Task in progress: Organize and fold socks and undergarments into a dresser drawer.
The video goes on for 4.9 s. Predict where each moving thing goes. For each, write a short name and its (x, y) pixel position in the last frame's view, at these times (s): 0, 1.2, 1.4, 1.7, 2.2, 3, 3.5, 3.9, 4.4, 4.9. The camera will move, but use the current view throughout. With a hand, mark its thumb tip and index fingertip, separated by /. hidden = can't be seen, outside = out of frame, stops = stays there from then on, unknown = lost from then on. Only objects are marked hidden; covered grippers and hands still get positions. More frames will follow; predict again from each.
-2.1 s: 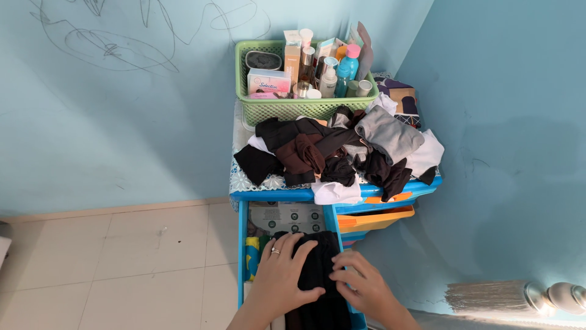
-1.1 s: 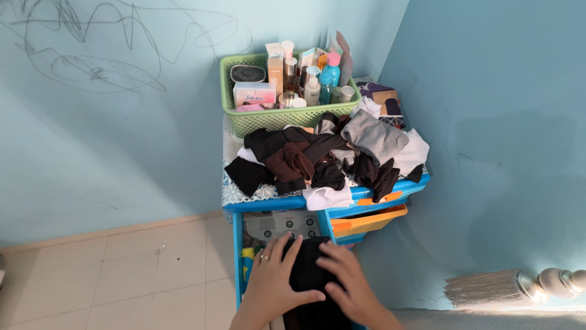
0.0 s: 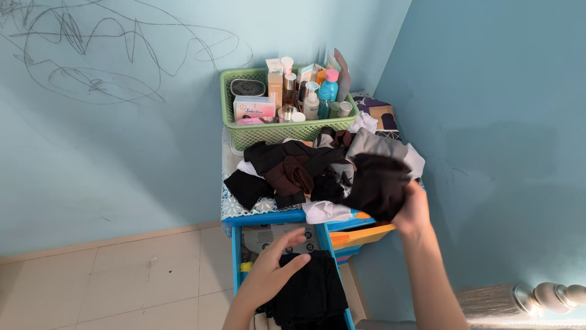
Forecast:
black fabric sleeve: (377, 186) (351, 214) (364, 190) (389, 212) (395, 229) (342, 215) (307, 253) (316, 271) (306, 290) (321, 290)
left hand: (308, 255)/(303, 228) (380, 145)/(368, 127) (388, 114)/(384, 101) (410, 194)/(419, 151) (328, 188)/(345, 159) (334, 216)/(332, 209) (271, 206)/(301, 203) (301, 227)/(320, 230) (288, 265)/(291, 247) (305, 274)/(290, 237)
right hand: (401, 177)/(385, 171) (339, 237)/(333, 215) (348, 214)/(341, 189) (356, 163)/(354, 142) (370, 169)/(352, 147) (360, 142)/(345, 146) (351, 242)/(307, 231) (343, 243)/(332, 203) (330, 266)/(336, 259) (332, 279)/(334, 252)

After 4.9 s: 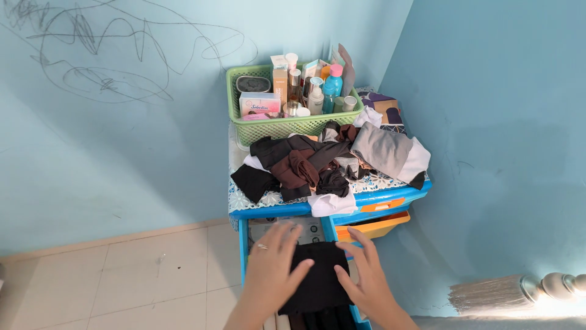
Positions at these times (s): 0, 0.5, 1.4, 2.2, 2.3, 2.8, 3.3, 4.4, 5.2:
black fabric sleeve: (317, 273) (317, 273) (317, 273) (317, 273) (317, 273) (317, 273) (317, 273) hidden (290, 273)
gray fabric sleeve: (381, 149) (381, 149) (382, 147) (432, 128) (435, 125) (349, 197) (334, 225) (321, 281) (330, 293)
dark brown sock: (295, 170) (295, 170) (295, 170) (296, 156) (300, 158) (288, 161) stops
left hand: (310, 263)/(296, 227) (333, 278)/(318, 244) (339, 184)/(340, 169) (299, 143)/(276, 126) (307, 147)/(291, 128) (340, 198)/(343, 193) (306, 206)/(318, 191) (306, 284)/(283, 242) (314, 309)/(283, 254)
right hand: (337, 268)/(339, 243) (338, 235)/(333, 216) (374, 167)/(375, 154) (459, 131)/(446, 120) (463, 127)/(447, 115) (400, 179)/(386, 161) (373, 231)/(361, 199) (341, 263)/(334, 228) (337, 298)/(339, 257)

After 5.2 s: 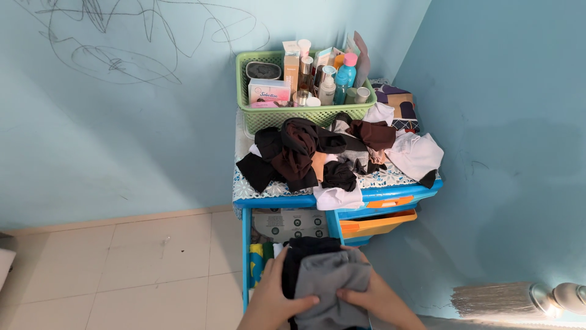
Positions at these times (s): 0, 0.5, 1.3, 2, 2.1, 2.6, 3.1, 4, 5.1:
black fabric sleeve: (293, 266) (292, 268) (308, 253) hidden hidden hidden (295, 237) (291, 226) (303, 222)
stack of folded black garments: (300, 257) (301, 256) (308, 266) (364, 220) (369, 219) (389, 221) (293, 245) (291, 234) (303, 229)
gray fabric sleeve: (332, 288) (334, 296) (339, 233) (393, 220) (400, 218) (438, 209) (310, 209) (293, 211) (302, 211)
left hand: (315, 301)/(286, 245) (316, 301)/(284, 260) (306, 238)/(279, 215) (314, 226)/(305, 222) (327, 239)/(319, 233) (329, 257)/(315, 246) (326, 268)/(320, 238) (302, 269)/(285, 255) (300, 250)/(303, 252)
right hand: (339, 291)/(342, 251) (345, 309)/(358, 249) (328, 287)/(329, 239) (380, 226)/(380, 206) (387, 224)/(384, 209) (400, 233)/(409, 209) (314, 252)/(310, 217) (306, 245)/(301, 211) (311, 253)/(310, 244)

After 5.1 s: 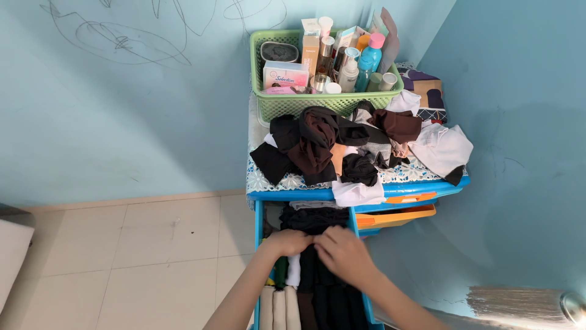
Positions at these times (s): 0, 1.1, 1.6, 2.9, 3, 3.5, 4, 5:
left hand: (309, 242)/(312, 244) (301, 219)/(290, 196) (301, 215)/(290, 199) (286, 217)/(289, 193) (281, 216)/(282, 207) (286, 188)/(284, 182) (288, 191)/(286, 185) (303, 204)/(298, 194)
right hand: (322, 248)/(321, 239) (316, 234)/(308, 220) (319, 237)/(315, 223) (316, 241)/(315, 227) (315, 242)/(313, 232) (312, 241)/(310, 232) (313, 241)/(312, 231) (318, 252)/(314, 245)

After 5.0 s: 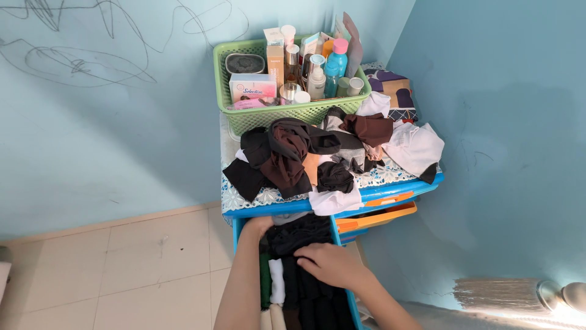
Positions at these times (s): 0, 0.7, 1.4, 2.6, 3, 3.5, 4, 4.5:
black fabric sleeve: (297, 230) (285, 234) (280, 233) (277, 237) (279, 236) (277, 233) (284, 239) (293, 225)
stack of folded black garments: (293, 240) (285, 244) (281, 244) (278, 248) (279, 246) (277, 243) (284, 247) (290, 238)
left hand: (287, 212)/(282, 202) (271, 204)/(268, 205) (271, 193)/(266, 183) (277, 205)/(271, 194) (269, 199)/(266, 193) (275, 200)/(274, 196) (301, 219)/(300, 218) (293, 214)/(274, 201)
right hand: (300, 264)/(296, 256) (307, 249)/(300, 222) (304, 249)/(288, 226) (296, 253)/(289, 234) (293, 254)/(285, 231) (283, 247)/(289, 216) (305, 231)/(303, 211) (298, 228)/(314, 208)

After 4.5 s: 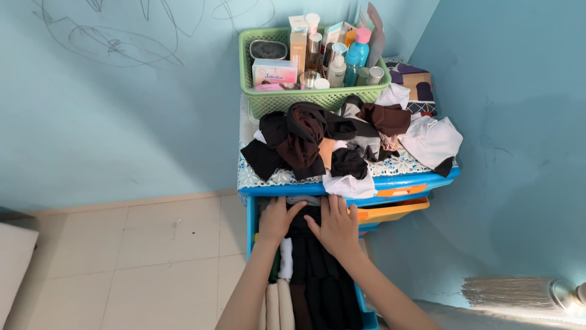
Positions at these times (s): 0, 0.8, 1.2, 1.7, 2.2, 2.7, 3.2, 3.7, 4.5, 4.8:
dark brown sock: (301, 141) (301, 141) (302, 144) (286, 175) (299, 197) (376, 210) (393, 243) (323, 268) (280, 268) (280, 268)
dark brown sock: (389, 119) (389, 119) (389, 119) (389, 119) (389, 119) (389, 119) (389, 119) (389, 119) (394, 114) (378, 184)
charcoal black garment: (325, 122) (325, 122) (325, 122) (286, 157) (307, 160) stops
left hand: (304, 203)/(285, 190) (292, 197)/(283, 195) (301, 157)/(294, 150) (257, 206)/(258, 190) (258, 182)/(254, 179) (309, 179)/(302, 167) (329, 225)/(334, 217) (266, 236)/(267, 219) (241, 236)/(233, 227) (296, 242)/(288, 218)
right hand: (308, 218)/(326, 198) (337, 201)/(339, 186) (326, 198)/(325, 183) (304, 192)/(294, 181) (336, 195)/(334, 183) (420, 179)/(414, 175) (410, 190)/(405, 187) (367, 246)/(365, 242) (421, 113)/(424, 109) (410, 181)/(395, 171)

